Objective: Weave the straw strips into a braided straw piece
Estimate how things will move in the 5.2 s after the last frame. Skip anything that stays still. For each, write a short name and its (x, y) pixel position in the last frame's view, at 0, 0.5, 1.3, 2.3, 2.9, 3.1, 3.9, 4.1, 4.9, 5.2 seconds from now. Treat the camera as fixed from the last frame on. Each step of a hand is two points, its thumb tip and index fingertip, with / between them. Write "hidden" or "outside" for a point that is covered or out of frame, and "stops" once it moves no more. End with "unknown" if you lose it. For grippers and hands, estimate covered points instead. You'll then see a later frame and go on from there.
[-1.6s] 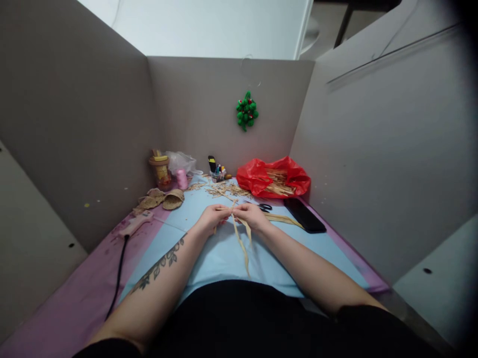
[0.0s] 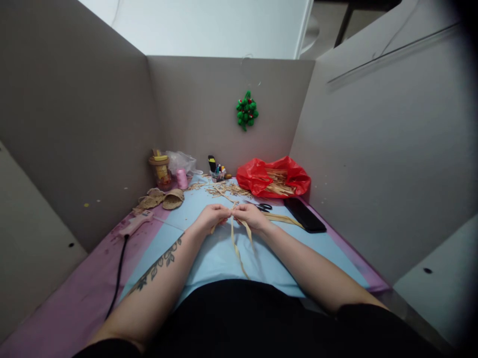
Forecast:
left hand: (233, 213)/(229, 214) (232, 212)/(232, 216) (239, 214)/(238, 223) (238, 218)/(232, 225) (239, 214)/(235, 222) (237, 214)/(233, 221) (235, 214)/(231, 219) (234, 214)/(231, 220) (226, 209)/(224, 214) (228, 209)/(228, 214)

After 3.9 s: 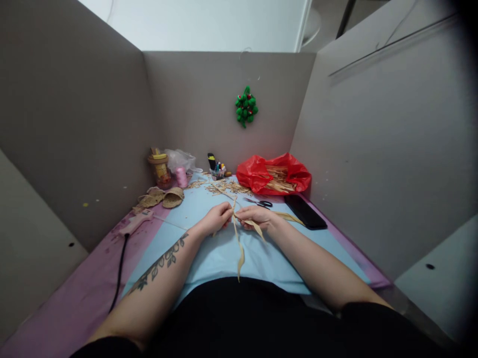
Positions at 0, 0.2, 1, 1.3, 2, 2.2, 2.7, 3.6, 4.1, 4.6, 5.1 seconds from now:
left hand: (234, 211)/(231, 217) (234, 212)/(231, 218) (225, 207)/(224, 212) (228, 207)/(227, 212) (232, 209)/(230, 217) (231, 211)/(230, 216) (228, 211)/(230, 212) (237, 212)/(239, 217) (230, 208)/(234, 204) (234, 211)/(234, 214) (234, 210)/(231, 213)

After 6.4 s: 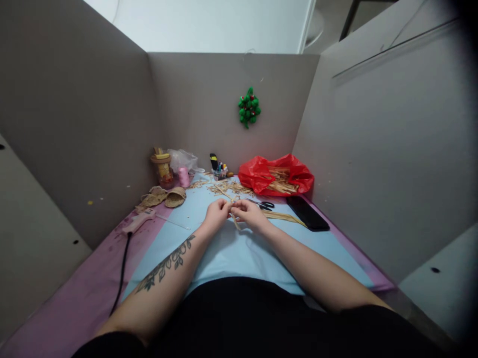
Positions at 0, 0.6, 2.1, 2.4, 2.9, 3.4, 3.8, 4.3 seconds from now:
braided straw piece with loose strips: (231, 207) (233, 206) (238, 205) (242, 204) (238, 207) (237, 208) stops
left hand: (231, 204)/(229, 210) (233, 205)/(231, 209) (237, 212)/(240, 214) (243, 221)/(246, 210) (239, 212)/(239, 211) (238, 210)/(236, 214) (235, 207)/(233, 213) (231, 206)/(230, 212)
right hand: (231, 208)/(232, 208) (233, 207)/(236, 211) (238, 205)/(241, 208) (240, 205)/(243, 209) (237, 207)/(239, 211) (237, 209)/(239, 211) (233, 209)/(237, 211) (236, 213)/(238, 215)

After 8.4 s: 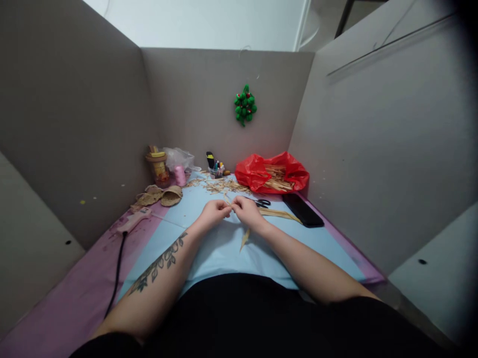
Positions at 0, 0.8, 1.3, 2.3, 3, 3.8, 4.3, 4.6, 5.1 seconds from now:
braided straw piece with loose strips: (231, 205) (233, 206) (232, 205) (224, 207) (230, 206) (233, 205) (241, 205) (238, 204) (233, 205)
left hand: (232, 210)/(230, 215) (234, 207)/(230, 213) (230, 206)/(227, 211) (227, 202)/(224, 207) (233, 205)/(229, 212) (231, 207)/(233, 210) (242, 216)/(243, 208) (235, 204)/(236, 201) (233, 207)/(232, 210)
right hand: (235, 206)/(234, 209) (232, 207)/(234, 210) (234, 209)/(234, 208) (227, 214)/(224, 210) (232, 206)/(232, 210) (236, 205)/(236, 208) (240, 200)/(242, 204) (235, 201)/(240, 204) (233, 206)/(236, 208)

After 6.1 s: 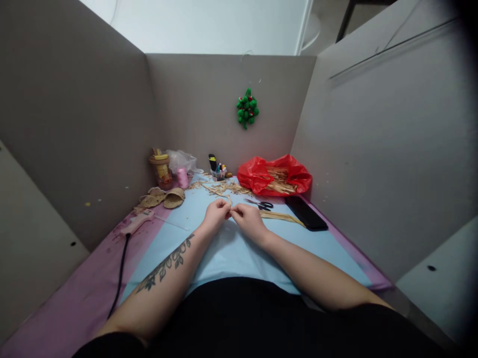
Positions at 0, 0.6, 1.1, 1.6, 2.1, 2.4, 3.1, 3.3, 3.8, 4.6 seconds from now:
left hand: (231, 206)/(229, 209) (229, 202)/(225, 206) (232, 206)/(232, 211) (232, 207)/(232, 207) (235, 211)/(237, 214) (240, 217)/(242, 217) (237, 210)/(234, 215) (237, 212)/(232, 216) (235, 209)/(230, 213) (230, 204)/(227, 208)
right hand: (232, 212)/(230, 216) (230, 214)/(227, 209) (235, 210)/(235, 212) (238, 207)/(239, 211) (237, 207)/(238, 211) (240, 207)/(240, 210) (233, 211)/(237, 214) (234, 211)/(237, 213) (237, 208)/(240, 211) (232, 212)/(228, 214)

